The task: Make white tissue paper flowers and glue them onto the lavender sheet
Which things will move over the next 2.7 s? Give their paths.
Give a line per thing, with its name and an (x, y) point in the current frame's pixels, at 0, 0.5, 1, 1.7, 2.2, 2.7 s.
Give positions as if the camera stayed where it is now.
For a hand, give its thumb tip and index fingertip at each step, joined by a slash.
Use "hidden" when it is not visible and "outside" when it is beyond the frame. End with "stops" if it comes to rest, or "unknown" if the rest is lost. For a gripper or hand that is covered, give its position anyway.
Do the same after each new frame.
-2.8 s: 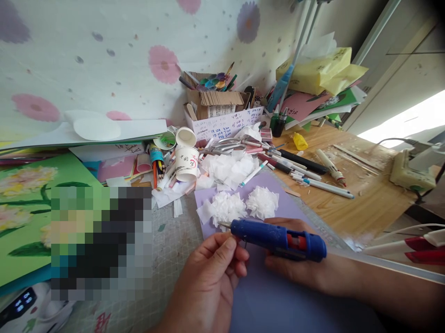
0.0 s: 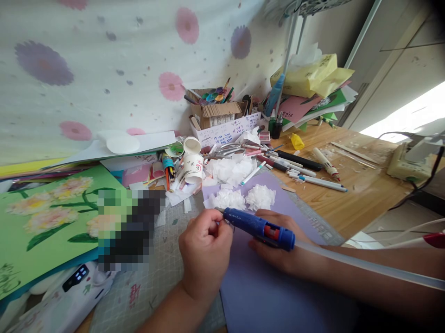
blue hot glue gun: (259, 228) (262, 220) (261, 223) (259, 228) (263, 217) (261, 223)
left hand: (218, 223)/(224, 227) (214, 220)/(218, 220) (222, 218)/(223, 217) (217, 222)/(224, 227) (221, 216)/(222, 214) (222, 215)/(225, 215)
right hand: (253, 241)/(268, 246) (253, 236)/(265, 235) (253, 238)/(268, 239) (254, 241)/(270, 246) (254, 235)/(264, 233) (255, 238)/(270, 241)

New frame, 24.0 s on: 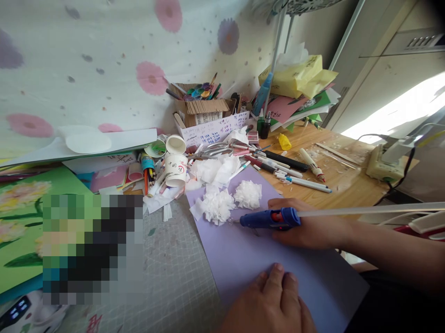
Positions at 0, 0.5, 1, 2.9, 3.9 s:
blue hot glue gun: hidden (271, 217) (272, 216) (270, 227) (274, 225)

